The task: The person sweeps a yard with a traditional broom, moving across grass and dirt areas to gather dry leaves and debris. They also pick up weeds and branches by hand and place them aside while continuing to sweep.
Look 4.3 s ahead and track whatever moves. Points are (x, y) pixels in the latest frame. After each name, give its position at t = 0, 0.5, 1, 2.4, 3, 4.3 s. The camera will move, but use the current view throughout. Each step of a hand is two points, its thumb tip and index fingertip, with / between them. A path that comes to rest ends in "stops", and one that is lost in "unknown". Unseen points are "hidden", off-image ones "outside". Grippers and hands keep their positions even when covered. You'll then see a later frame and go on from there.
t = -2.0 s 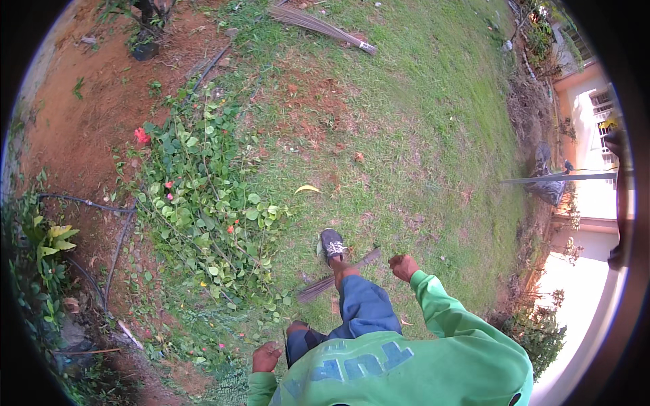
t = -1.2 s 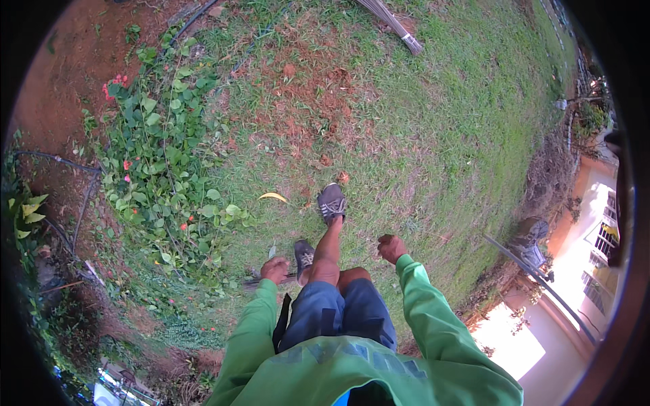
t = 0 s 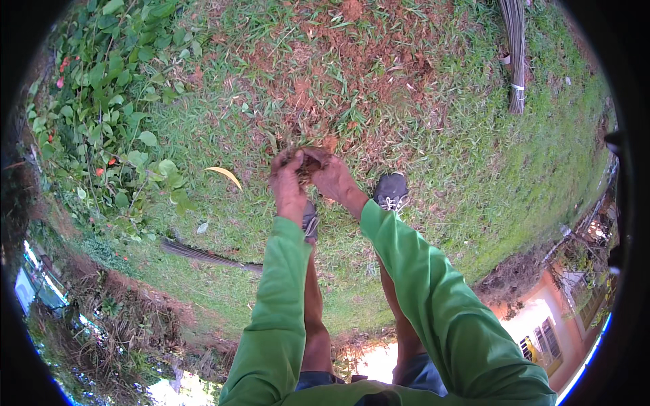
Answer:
straw-colored stick broom with white band: (515, 41) (515, 41) (515, 41) (515, 41) (515, 41) (586, 114)
small clump of dry brown leaves: (308, 162) (262, 128) (215, 41) (124, 300) hidden hidden
left hand: (300, 153)/(290, 147) (288, 135)/(269, 121) (210, 51)/(203, 25) (105, 296)/(108, 284) (170, 306)/(165, 306) (534, 136)/(526, 128)
right hand: (304, 174)/(300, 153) (420, 76)/(424, 47) (395, 120)/(390, 110) (471, 248)/(467, 233) (435, 323)/(445, 329) (552, 226)/(547, 221)

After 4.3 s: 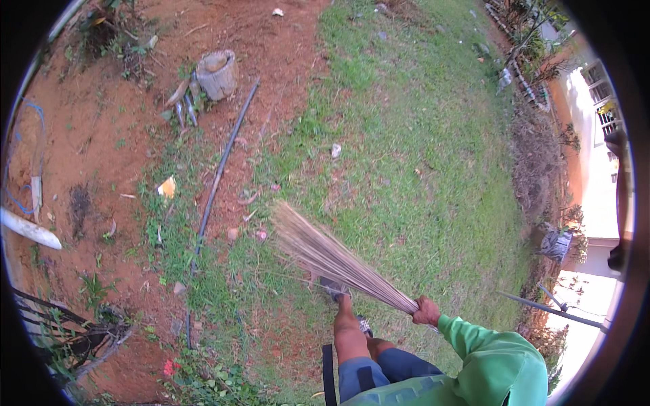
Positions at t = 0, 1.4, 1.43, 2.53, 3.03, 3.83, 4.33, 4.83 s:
straw-colored stick broom with white band: (343, 266) (455, 4) (452, 1) outside outside outside stops
left hand: (325, 366)/(324, 362) (336, 72)/(337, 74) (338, 66)/(339, 69) (414, 32)/(414, 31) (419, 10)/(417, 10) (404, 24)/(400, 28) (409, 33)/(406, 38) (405, 23)/(401, 25)
right hand: (413, 317)/(414, 310) (475, 69)/(476, 73) (473, 62)/(475, 66) outside outside outside outside outside

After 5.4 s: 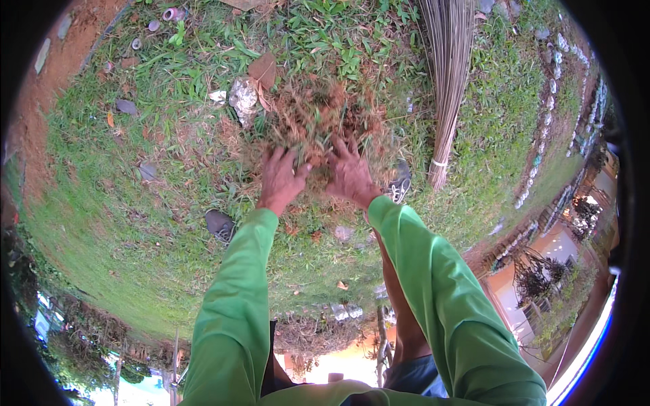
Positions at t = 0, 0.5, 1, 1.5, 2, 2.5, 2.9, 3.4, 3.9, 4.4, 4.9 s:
large bundle of dry weeds and roots: (327, 127) (314, 158) (326, 147) (321, 160) (324, 164) (320, 166) (320, 162) (321, 156) (261, 221) (149, 368) (85, 394)
left hand: (307, 168)/(295, 151) (238, 195)/(225, 188) (317, 153)/(279, 126) (280, 139)/(251, 119) (262, 179)/(249, 180) (283, 218)/(294, 219) (248, 199)/(243, 191) (313, 159)/(290, 150) (261, 249)/(253, 232) (174, 387)/(150, 358) outside/(89, 392)
right hand: (330, 182)/(325, 150) (385, 117)/(375, 85) (318, 188)/(303, 166) (378, 164)/(386, 141) (375, 159)/(386, 130) (391, 172)/(399, 151) (385, 173)/(396, 154) (323, 173)/(345, 151) (269, 254)/(293, 212) outside/(141, 394) unknown

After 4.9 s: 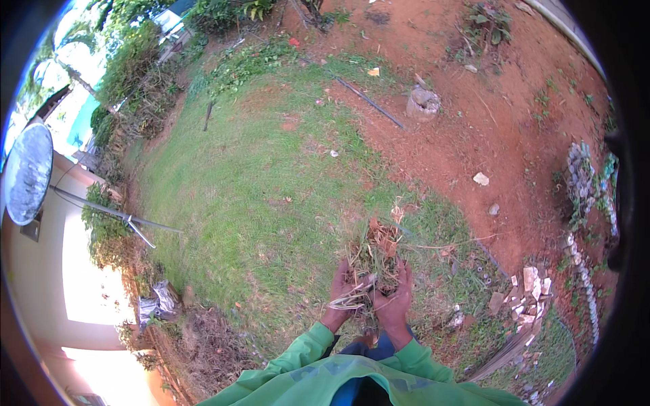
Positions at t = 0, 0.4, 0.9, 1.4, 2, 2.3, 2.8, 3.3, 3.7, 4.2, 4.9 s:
large bundle of dry weeds and roots: (374, 264) (317, 148) (249, 103) (221, 84) (225, 93) (218, 99) (188, 91) (179, 70) (180, 68) (177, 41) hidden
left hand: (370, 278)/(361, 261) (316, 168)/(304, 163) (250, 119)/(245, 119) (219, 92)/(218, 94) (221, 94)/(221, 96) (212, 98)/(212, 102) (186, 91)/(185, 95) (177, 71)/(177, 74) (180, 71)/(178, 73) (174, 42)/(172, 42) (178, 47)/(182, 44)
right hand: (376, 291)/(400, 260) (324, 172)/(342, 140) (253, 118)/(263, 95) (221, 92)/(230, 76) (221, 96)/(232, 90) (211, 103)/(221, 96) (186, 92)/(193, 87) (180, 72)/(183, 66) (180, 68)/(183, 62) (179, 39)/(183, 34) (203, 101)/(206, 103)

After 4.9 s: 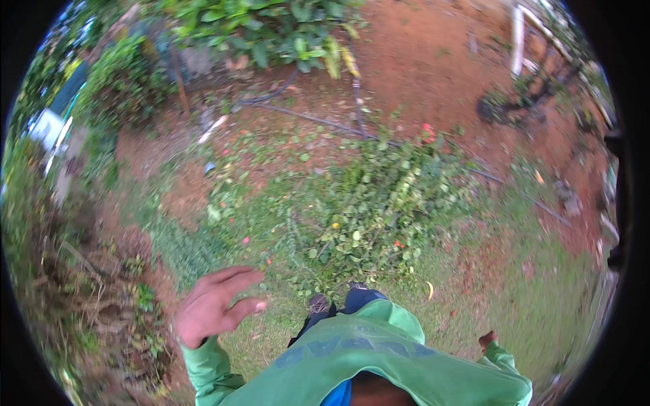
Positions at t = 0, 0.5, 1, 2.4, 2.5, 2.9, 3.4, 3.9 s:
left hand: (264, 310)/(260, 273) outside (464, 334)/(477, 308) (427, 331)/(425, 329) (442, 321)/(442, 320) (477, 310)/(476, 311) (515, 306)/(512, 306) (582, 279)/(580, 277)
right hand: (484, 338)/(490, 334) (361, 380)/(361, 380) (407, 375)/(404, 372) (467, 383)/(464, 380) (463, 389)/(460, 387) (482, 384)/(478, 383) (543, 352)/(540, 350) (564, 341)/(560, 345)

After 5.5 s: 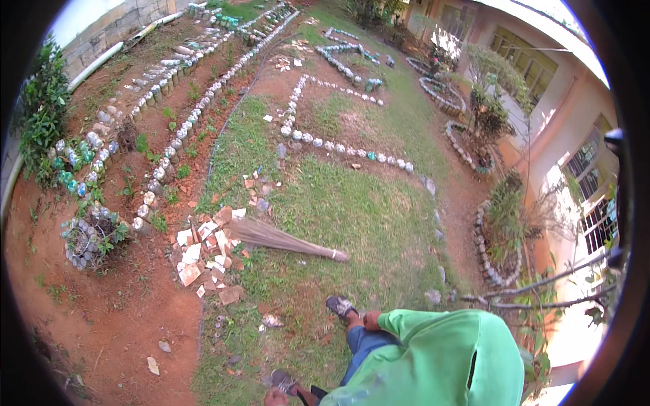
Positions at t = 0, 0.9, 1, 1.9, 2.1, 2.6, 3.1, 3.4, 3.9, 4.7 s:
straw-colored stick broom with white band: (284, 241) (284, 241) (284, 241) (284, 241) (284, 241) (284, 241) (284, 241) (284, 241) (296, 243) (291, 256)
handful of grass scraps and soil: hidden (317, 333) (317, 333) (329, 329) (334, 326) (326, 324) (328, 350) (337, 352) (341, 331) hidden
left hand: (288, 383)/(290, 378) (360, 368)/(360, 367) (358, 368)/(359, 366) (339, 339)/(330, 336) (329, 349)/(331, 353) (313, 334)/(309, 346) (320, 348)/(320, 348) (331, 356)/(335, 349) (343, 331)/(329, 330) (339, 332)/(327, 341)
right hand: (366, 324)/(363, 324) (364, 322)/(360, 320) (360, 323)/(354, 321) (346, 327)/(336, 327) (353, 323)/(350, 321) (333, 318)/(331, 309) (327, 351)/(318, 347) (330, 332)/(321, 336) (320, 247)/(319, 239) (333, 264)/(329, 258)

